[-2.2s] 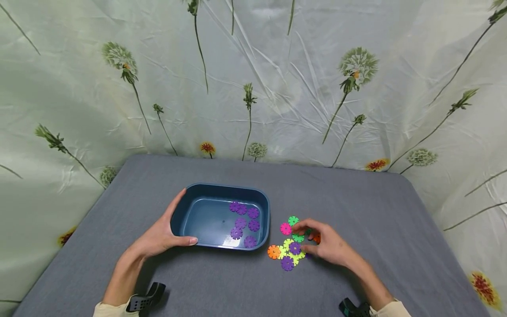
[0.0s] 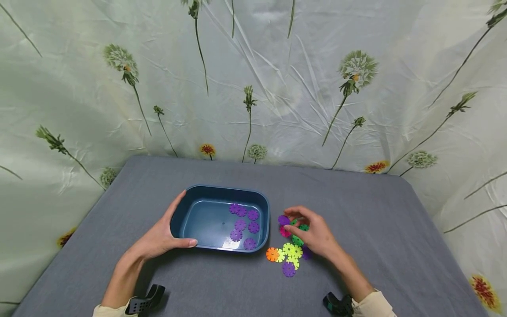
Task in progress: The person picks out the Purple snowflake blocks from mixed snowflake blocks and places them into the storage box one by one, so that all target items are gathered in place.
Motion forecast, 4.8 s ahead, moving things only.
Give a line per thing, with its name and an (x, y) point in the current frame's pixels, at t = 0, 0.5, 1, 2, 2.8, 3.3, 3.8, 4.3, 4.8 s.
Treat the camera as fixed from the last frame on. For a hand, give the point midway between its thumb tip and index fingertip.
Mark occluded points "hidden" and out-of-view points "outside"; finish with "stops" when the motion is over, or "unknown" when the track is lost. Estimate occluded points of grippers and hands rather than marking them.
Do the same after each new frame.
purple snowflake block: (284, 220) (274, 214) (264, 208) (245, 209) (232, 212) (230, 219) stops
right hand: (282, 222) (272, 217) (262, 212) (240, 211) (228, 214) (226, 216) (238, 207) (260, 208) (278, 218)

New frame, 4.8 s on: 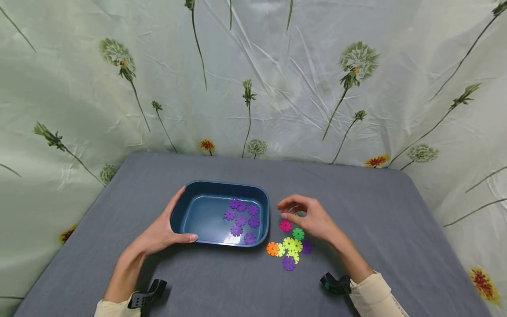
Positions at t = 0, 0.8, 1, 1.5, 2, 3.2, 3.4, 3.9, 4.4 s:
purple snowflake block: (307, 247) (307, 247) (307, 247) (307, 249) (304, 252) (306, 245) (308, 243) (305, 230) (288, 214)
right hand: (278, 214) (300, 239) (302, 244) (302, 251) (300, 249) (302, 240) (303, 238) (302, 229) (285, 214)

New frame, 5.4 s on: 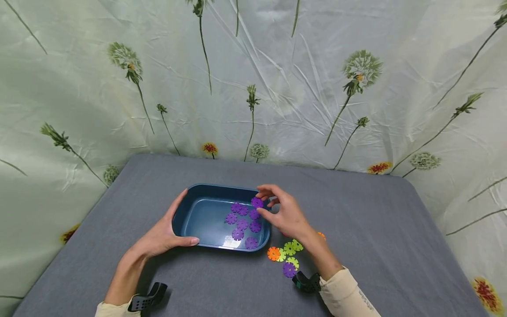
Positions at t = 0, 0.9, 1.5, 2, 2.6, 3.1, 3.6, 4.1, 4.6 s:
purple snowflake block: (257, 203) (233, 201) (228, 202) (226, 204) stops
right hand: (254, 201) (229, 201) (223, 201) (220, 202) (224, 199) (234, 201) (243, 203) (253, 206) (262, 209)

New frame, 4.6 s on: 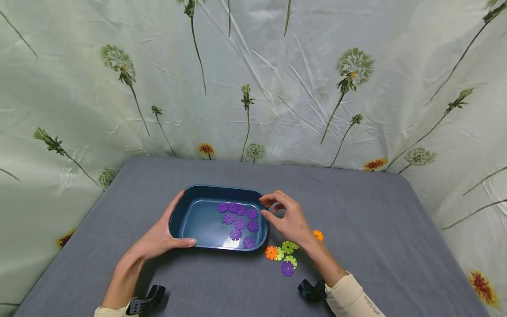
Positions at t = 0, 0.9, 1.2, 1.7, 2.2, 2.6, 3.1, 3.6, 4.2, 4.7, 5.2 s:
purple snowflake block: (288, 269) (288, 269) (288, 269) (288, 269) (287, 267) (287, 259) (289, 249) (287, 232) (280, 211) (261, 206) (246, 207)
right hand: (258, 208) (275, 228) (277, 241) (278, 262) (281, 270) (282, 265) (283, 255) (284, 234) (279, 212) (261, 206) (246, 207)

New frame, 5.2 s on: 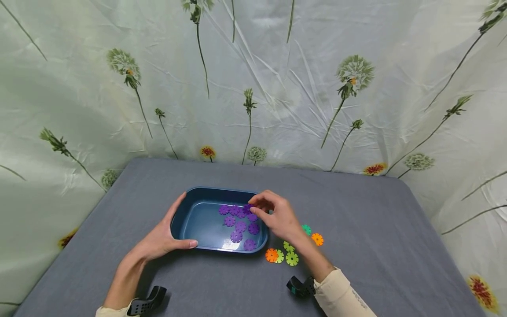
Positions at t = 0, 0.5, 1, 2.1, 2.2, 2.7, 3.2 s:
purple snowflake block: (248, 209) (236, 210) (228, 215) (220, 232) stops
right hand: (247, 209) (237, 209) (228, 214) (217, 228) (217, 228) (222, 219) (239, 208)

